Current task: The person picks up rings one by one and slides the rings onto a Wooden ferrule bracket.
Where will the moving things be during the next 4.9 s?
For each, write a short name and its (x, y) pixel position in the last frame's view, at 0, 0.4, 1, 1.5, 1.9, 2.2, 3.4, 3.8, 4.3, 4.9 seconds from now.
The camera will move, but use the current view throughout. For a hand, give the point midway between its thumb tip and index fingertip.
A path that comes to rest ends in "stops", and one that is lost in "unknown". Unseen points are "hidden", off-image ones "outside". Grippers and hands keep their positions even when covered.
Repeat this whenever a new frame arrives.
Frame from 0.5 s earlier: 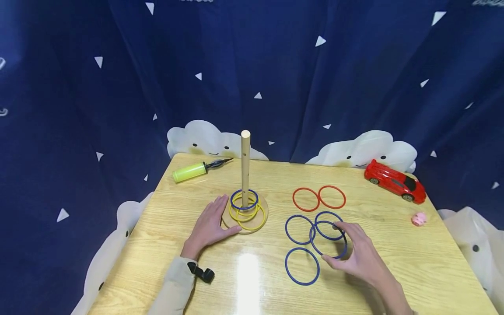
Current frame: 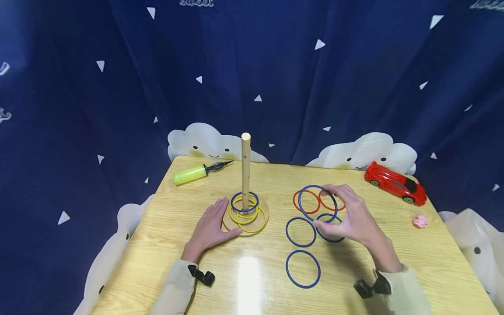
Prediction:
blue plastic ring: (318, 204) (293, 168) (255, 145) (251, 179) (252, 201) (253, 205) stops
right hand: (320, 205) (296, 169) (259, 148) (255, 180) (254, 202) (255, 206) (297, 208) (329, 214) (335, 224) (334, 229)

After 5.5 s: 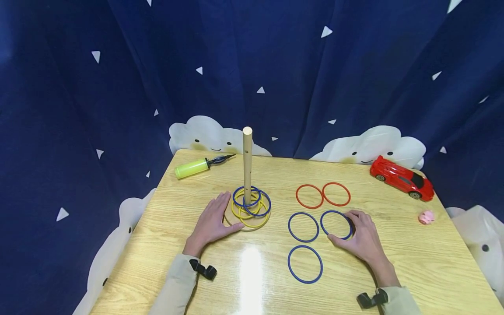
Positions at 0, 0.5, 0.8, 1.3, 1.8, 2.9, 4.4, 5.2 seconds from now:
blue plastic ring: (336, 225) (337, 226) (336, 225) (336, 225) (336, 203) (274, 145) (248, 204) (249, 211)
right hand: (339, 225) (339, 225) (339, 225) (338, 224) (340, 204) (278, 146) (252, 204) (301, 220)

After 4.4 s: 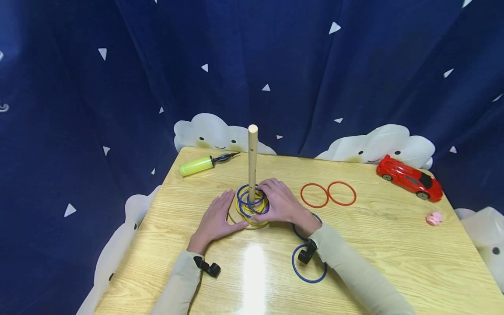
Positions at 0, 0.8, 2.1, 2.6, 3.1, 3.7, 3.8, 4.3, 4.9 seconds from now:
right hand: (257, 203) (305, 219) (310, 227) stops

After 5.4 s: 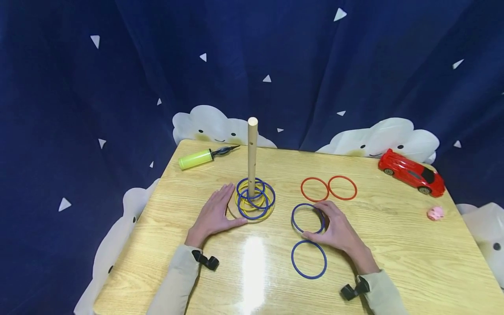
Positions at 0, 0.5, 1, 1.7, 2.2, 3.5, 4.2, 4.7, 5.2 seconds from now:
blue plastic ring: (308, 219) (307, 178) (281, 133) (256, 164) (254, 193) stops
right hand: (310, 219) (310, 179) (287, 135) (260, 166) (258, 194) (301, 209) (320, 231) (321, 253) (315, 257)

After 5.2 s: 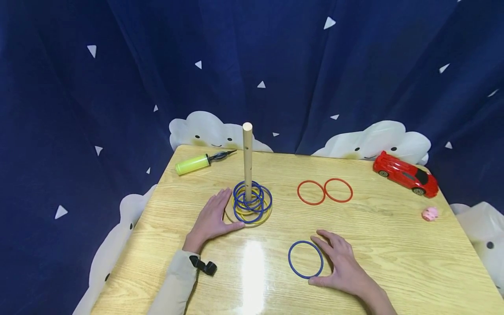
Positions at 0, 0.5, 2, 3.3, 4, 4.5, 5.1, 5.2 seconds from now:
blue plastic ring: (306, 259) (303, 256) (295, 230) (258, 134) (251, 181) (253, 198) (256, 202) (256, 202)
right hand: (311, 259) (304, 257) (296, 231) (262, 137) (254, 182) (254, 198) (274, 201) (282, 200)

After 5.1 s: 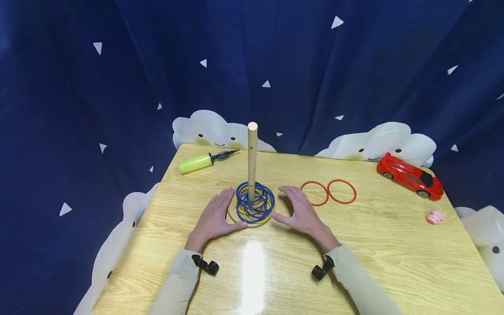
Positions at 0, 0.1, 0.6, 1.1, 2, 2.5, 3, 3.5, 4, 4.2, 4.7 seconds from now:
right hand: (277, 202) (286, 201) (325, 195) (345, 194) (342, 198) stops

